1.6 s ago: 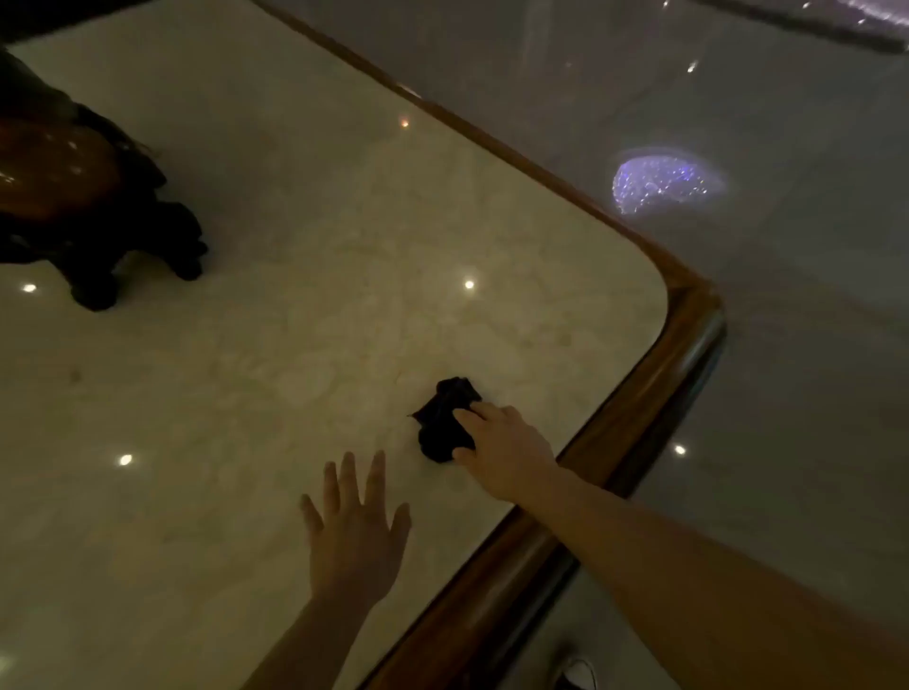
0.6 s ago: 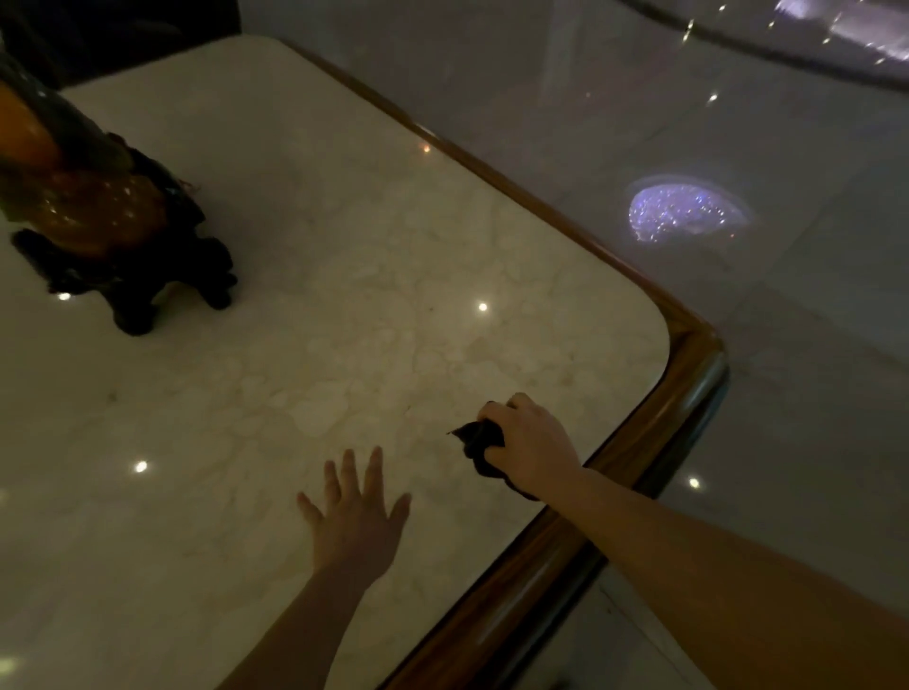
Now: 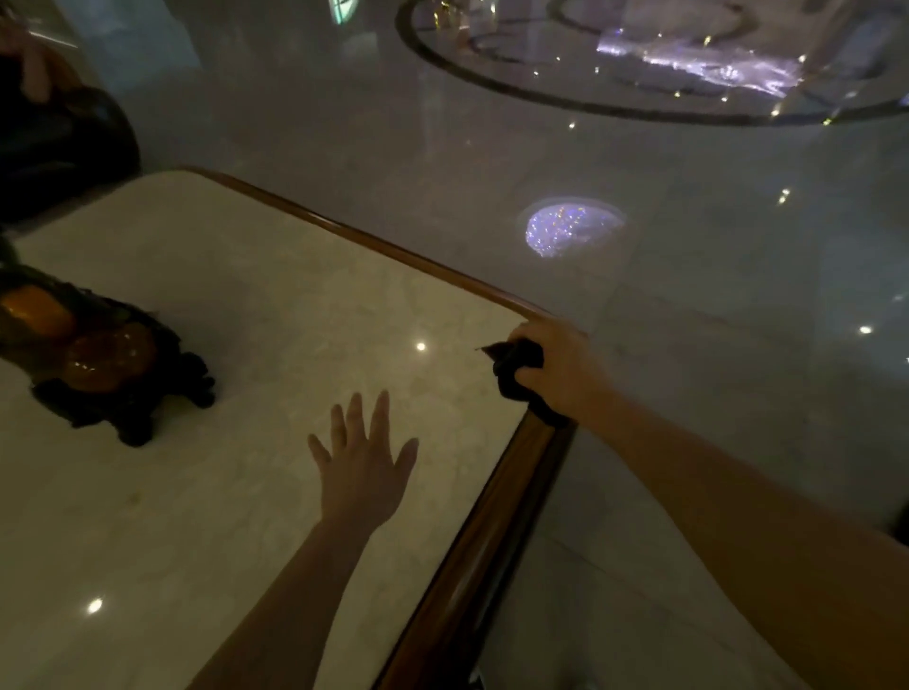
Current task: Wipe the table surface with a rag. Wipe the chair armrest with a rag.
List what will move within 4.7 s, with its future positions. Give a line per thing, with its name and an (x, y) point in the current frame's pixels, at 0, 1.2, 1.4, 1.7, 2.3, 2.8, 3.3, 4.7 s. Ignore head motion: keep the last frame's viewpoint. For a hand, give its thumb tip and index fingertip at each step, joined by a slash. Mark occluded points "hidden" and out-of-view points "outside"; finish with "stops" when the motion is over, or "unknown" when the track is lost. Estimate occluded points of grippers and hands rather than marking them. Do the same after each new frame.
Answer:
black rag: (518, 371) outside outside hidden hidden hidden hidden hidden
left hand: (413, 439)/(378, 394) outside outside outside unknown
right hand: (515, 376)/(510, 348) outside outside unknown

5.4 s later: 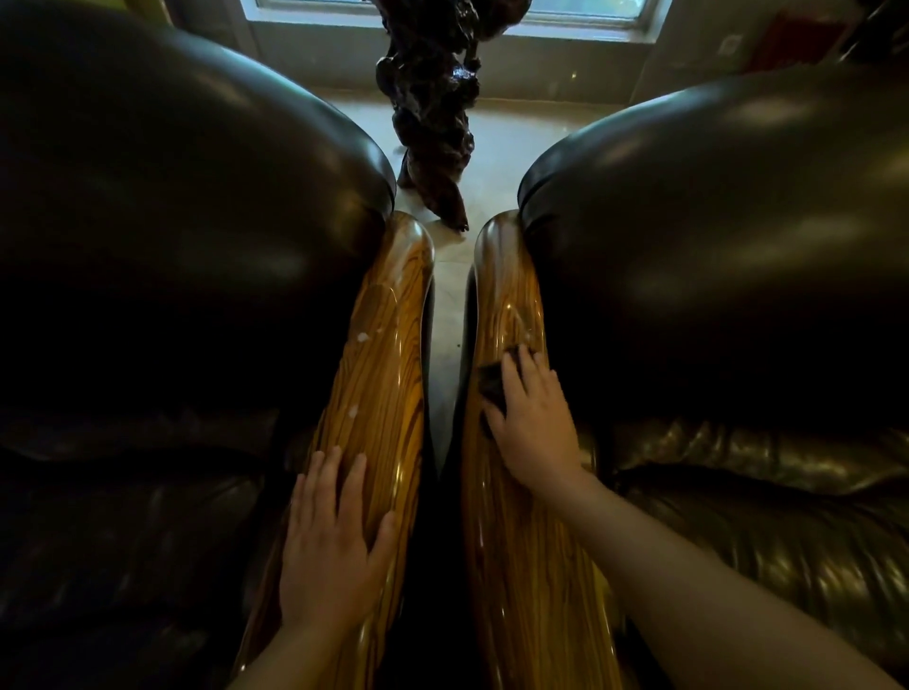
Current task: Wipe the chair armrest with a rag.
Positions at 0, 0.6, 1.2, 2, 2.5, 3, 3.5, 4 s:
black rag: (500, 384) (513, 400) (498, 418) (519, 418) (509, 472) (521, 493) (533, 512) (554, 629)
right hand: (488, 401)/(510, 354) (507, 423)/(514, 370) (491, 467)/(472, 418) (495, 449)/(509, 382) (492, 514)/(496, 439) (549, 460)/(557, 417) (539, 514)/(573, 472) (471, 667)/(482, 583)

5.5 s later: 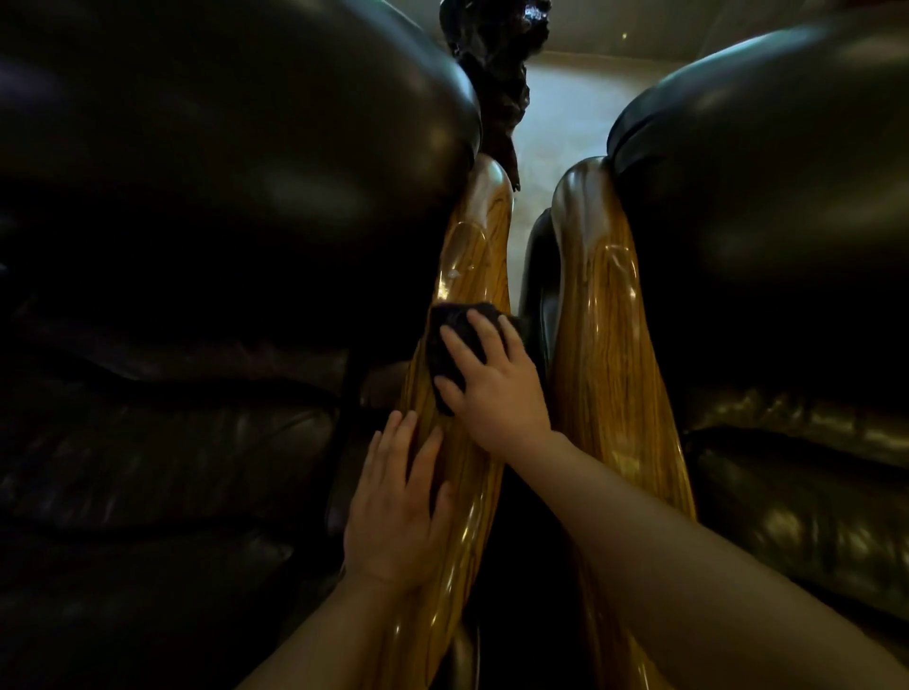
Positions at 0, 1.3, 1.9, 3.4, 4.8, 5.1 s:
black rag: (469, 350) (492, 301) (481, 308) (472, 275) (431, 504) (398, 625)
left hand: (441, 480)/(431, 428) (462, 404)/(445, 356) (461, 407)/(446, 354) (449, 406)/(439, 370) outside/(367, 637) outside
right hand: (444, 377)/(451, 329) (484, 318)/(485, 279) (470, 326)/(471, 285) (456, 286)/(453, 256) (374, 545)/(369, 485) (355, 684)/(344, 620)

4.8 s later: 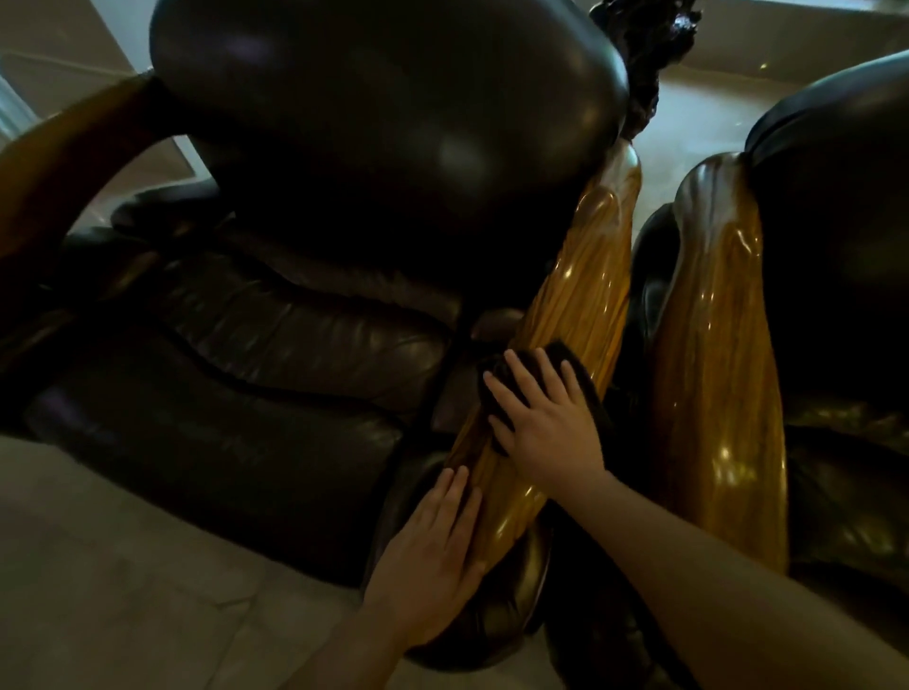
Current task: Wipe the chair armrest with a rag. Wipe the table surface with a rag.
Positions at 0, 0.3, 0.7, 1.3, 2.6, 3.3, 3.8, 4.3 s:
black rag: (544, 394) (499, 484) (473, 552) outside hidden hidden hidden hidden
left hand: (484, 554)/(471, 488) (458, 607)/(461, 526) (361, 644)/(372, 601) outside unknown
right hand: (493, 414)/(494, 371) (459, 517)/(456, 471) (434, 595)/(400, 550) outside unknown

